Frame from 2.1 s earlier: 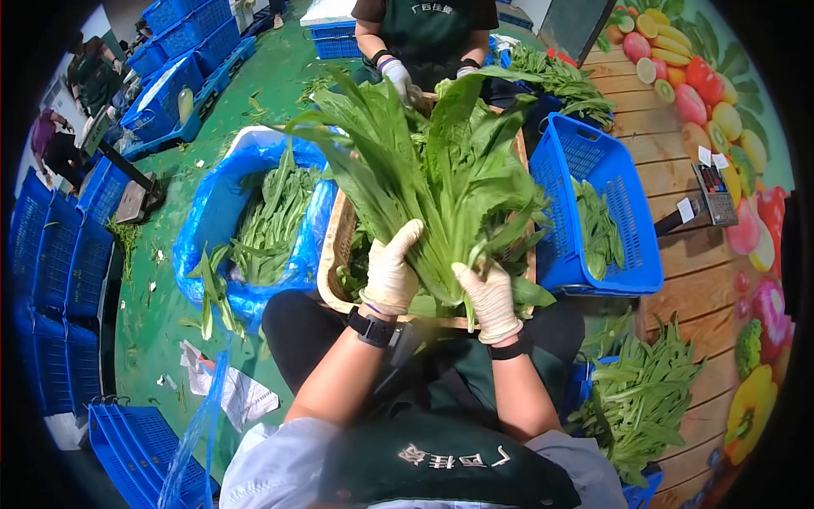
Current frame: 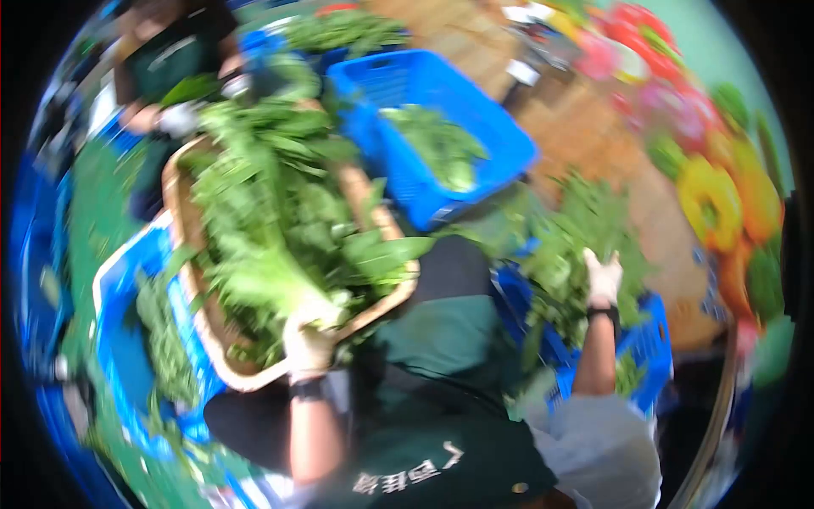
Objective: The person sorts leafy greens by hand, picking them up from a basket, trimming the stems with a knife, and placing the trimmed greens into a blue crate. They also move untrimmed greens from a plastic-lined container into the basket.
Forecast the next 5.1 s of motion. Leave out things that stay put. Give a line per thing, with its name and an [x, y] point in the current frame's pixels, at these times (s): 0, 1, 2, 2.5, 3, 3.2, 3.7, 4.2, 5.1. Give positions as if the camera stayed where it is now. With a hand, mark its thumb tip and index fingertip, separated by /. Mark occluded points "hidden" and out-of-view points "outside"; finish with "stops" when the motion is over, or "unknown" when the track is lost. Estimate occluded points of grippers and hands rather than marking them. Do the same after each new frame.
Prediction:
head of long-leaf lettuce: [267, 261] [250, 318] [215, 340] [223, 296] [207, 281] [227, 285] [202, 304] [208, 307] [264, 332]
small knife with pale handle: hidden hidden [387, 303] [348, 313] [289, 328] [302, 317] [318, 320] [328, 314] [454, 264]
loose lettuce leaves: hidden [292, 209] [383, 183] hidden hidden hidden hidden hidden hidden
left hand: [322, 317]/[322, 312] [293, 309]/[300, 294] [256, 325]/[252, 296] [294, 315]/[286, 279] [234, 344]/[230, 318] [223, 341]/[227, 311] [230, 333]/[235, 307] [232, 332]/[242, 294] [145, 309]/[165, 282]
right hand: [589, 248]/[602, 248] [343, 308]/[345, 316] [375, 280]/[372, 265] [518, 241]/[521, 229] [246, 292]/[254, 298] [262, 274]/[265, 280] [277, 294]/[276, 262] [304, 331]/[293, 309] [424, 292]/[413, 270]

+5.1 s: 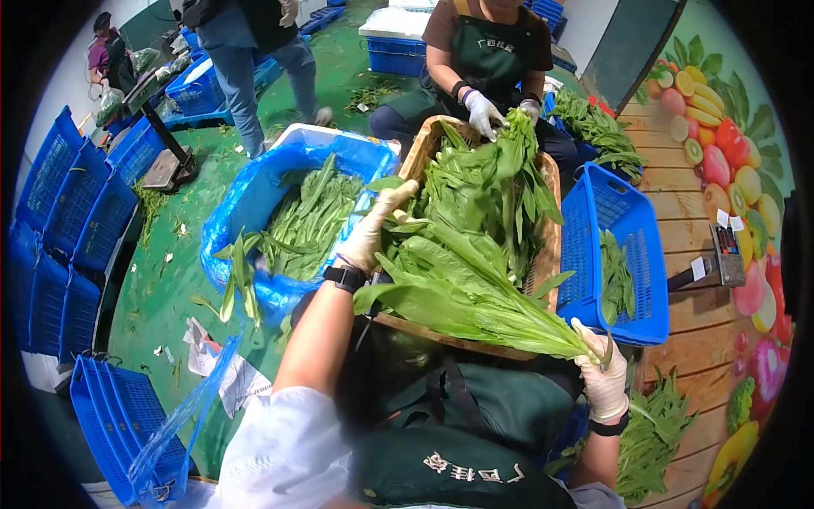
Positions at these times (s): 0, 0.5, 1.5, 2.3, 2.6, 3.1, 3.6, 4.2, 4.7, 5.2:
head of long-leaf lettuce: [471, 293] [515, 253] [415, 239] [379, 267] [380, 265] [443, 262] [473, 301] [602, 297] [670, 254] [617, 277]
small knife with pale handle: [605, 354] [595, 345] [496, 338] [493, 330] [472, 333] [530, 331] [588, 358] [636, 390] [658, 320] [646, 334]
left hand: [395, 193]/[414, 194] [428, 260]/[369, 216] [444, 297]/[459, 278] [431, 270]/[433, 250] [438, 278]/[443, 254] [396, 252]/[436, 239] [413, 234]/[422, 227] [433, 275]/[404, 235] [415, 299]/[406, 273] [426, 294]/[422, 272]
right hand: [575, 357]/[583, 339] [571, 336]/[586, 314] [477, 321]/[473, 320] [480, 313]/[476, 303] [463, 326]/[453, 317] [509, 322]/[512, 295] [559, 361]/[564, 329] [645, 373]/[646, 355] [675, 306]/[669, 295] [649, 315]/[644, 319]

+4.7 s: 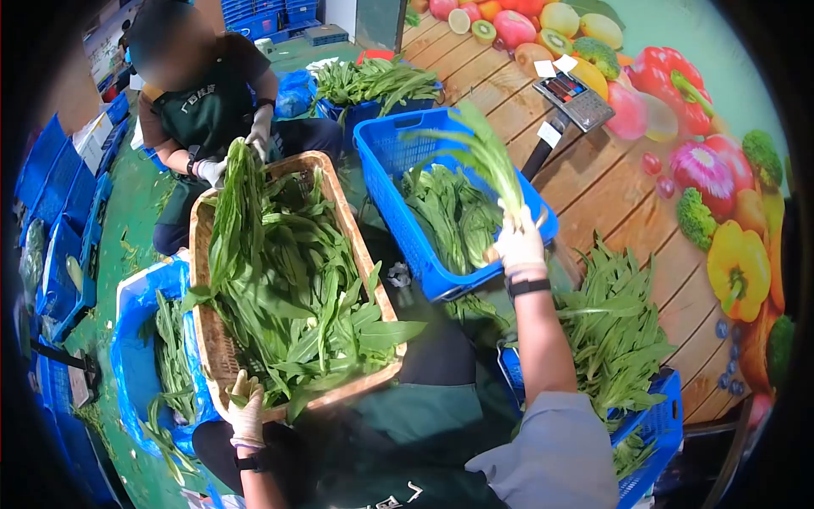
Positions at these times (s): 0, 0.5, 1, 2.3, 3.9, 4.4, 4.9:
head of long-leaf lettuce: [486, 155] [452, 214] stops
head of long-leaf lettuce: hidden hidden hidden [163, 377] [135, 366] [140, 363] [231, 362]
small knife with pale handle: [515, 237] [521, 249] [325, 365] [305, 390] hidden [184, 317] [279, 304]
left hand: [258, 390]/[240, 371] [264, 379]/[251, 360] [155, 382]/[122, 377] [161, 365]/[158, 362] [114, 367]/[114, 362] [131, 349]/[120, 326] [219, 357]/[197, 326]
right hand: [526, 208]/[511, 200] [509, 229]/[509, 235] [312, 376]/[302, 367] [297, 394]/[299, 396] [280, 398]/[280, 394] [191, 342]/[174, 312] [300, 324]/[295, 318]

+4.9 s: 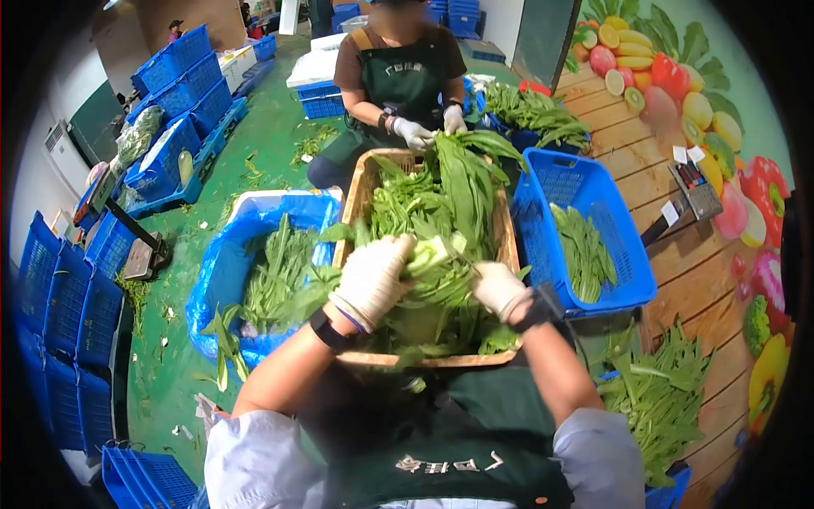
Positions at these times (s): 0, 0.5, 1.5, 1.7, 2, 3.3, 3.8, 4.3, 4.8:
head of long-leaf lettuce: [426, 286] [429, 226] [412, 255] [411, 249] [407, 257] [429, 234] [425, 246] [453, 250] [452, 251]
small knife with pale handle: [464, 261] [479, 296] [465, 337] hidden hidden [461, 326] [461, 329] [450, 337] [451, 343]
left hand: [412, 279]/[412, 244] [391, 270]/[369, 230] [392, 300]/[407, 283] [397, 300]/[409, 287] [408, 300]/[420, 288] [415, 278]/[404, 262] [410, 280]/[399, 265] [412, 292]/[391, 264] [429, 307]/[423, 296]
right hand: [477, 283]/[472, 278] [456, 284]/[459, 262] [448, 311]/[449, 308] [446, 311]/[460, 290] [438, 304]/[443, 292] [442, 283]/[441, 279] [435, 299]/[437, 284] stops

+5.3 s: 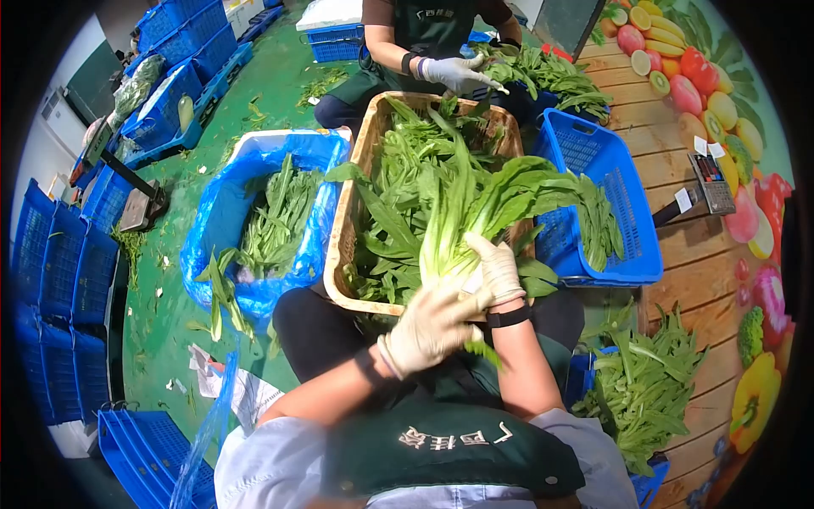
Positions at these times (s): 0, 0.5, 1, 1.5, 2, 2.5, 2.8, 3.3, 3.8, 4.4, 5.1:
head of long-leaf lettuce: [477, 216] [496, 220] [510, 232] [499, 223] [523, 206] [412, 220] [406, 207] [395, 219] [400, 217] [394, 232] [441, 228]
small knife with pale handle: [474, 281] [493, 302] [495, 296] [483, 295] [494, 294] [469, 288] [454, 285] [480, 297] [464, 319] [475, 324] [478, 321]
left hand: [459, 335]/[465, 327] [458, 257]/[448, 245] [411, 263]/[432, 259] [435, 252]/[436, 241] [450, 275]/[413, 220] [429, 260]/[439, 237] [410, 251]/[421, 229] [400, 238]/[424, 230] [397, 242]/[427, 233] [437, 261]/[441, 250] [461, 244]/[467, 234]
right hand: [470, 235]/[468, 230] [502, 258]/[490, 241] [523, 249]/[499, 240] [496, 258]/[494, 246] [489, 249]/[485, 247] [453, 299]/[464, 280] [446, 285]/[451, 278] [467, 284]/[458, 271] [441, 287]/[443, 281] [495, 283]/[490, 285] [595, 369]/[594, 359]

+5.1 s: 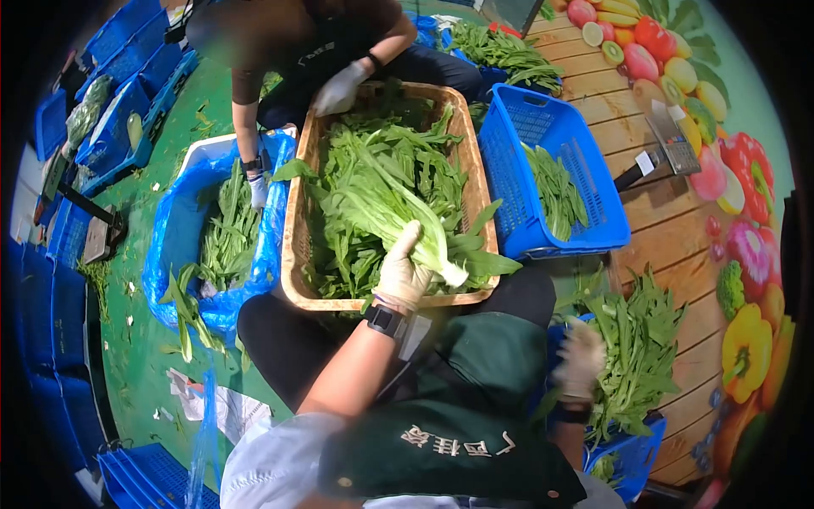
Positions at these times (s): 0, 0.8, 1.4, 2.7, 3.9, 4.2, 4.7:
head of long-leaf lettuce: [392, 214] [343, 200] [400, 243] [583, 184] hidden hidden hidden
small knife with pale handle: [443, 306] [445, 301] [531, 306] hidden [397, 279] [398, 275] [394, 294]
head of long-leaf lettuce: hidden hidden hidden hidden [266, 244] [268, 241] [229, 214]
left hand: [415, 228]/[421, 218] [410, 259]/[410, 235] [277, 212]/[333, 181] [331, 224]/[312, 212] [269, 272]/[259, 277] [270, 260]/[260, 272] [213, 230]/[230, 232]
right hand: [574, 340]/[571, 329] [429, 284]/[425, 280] [519, 298]/[506, 306] [610, 212]/[610, 218] [385, 283]/[385, 291] [384, 282]/[384, 285] [379, 282]/[378, 286]

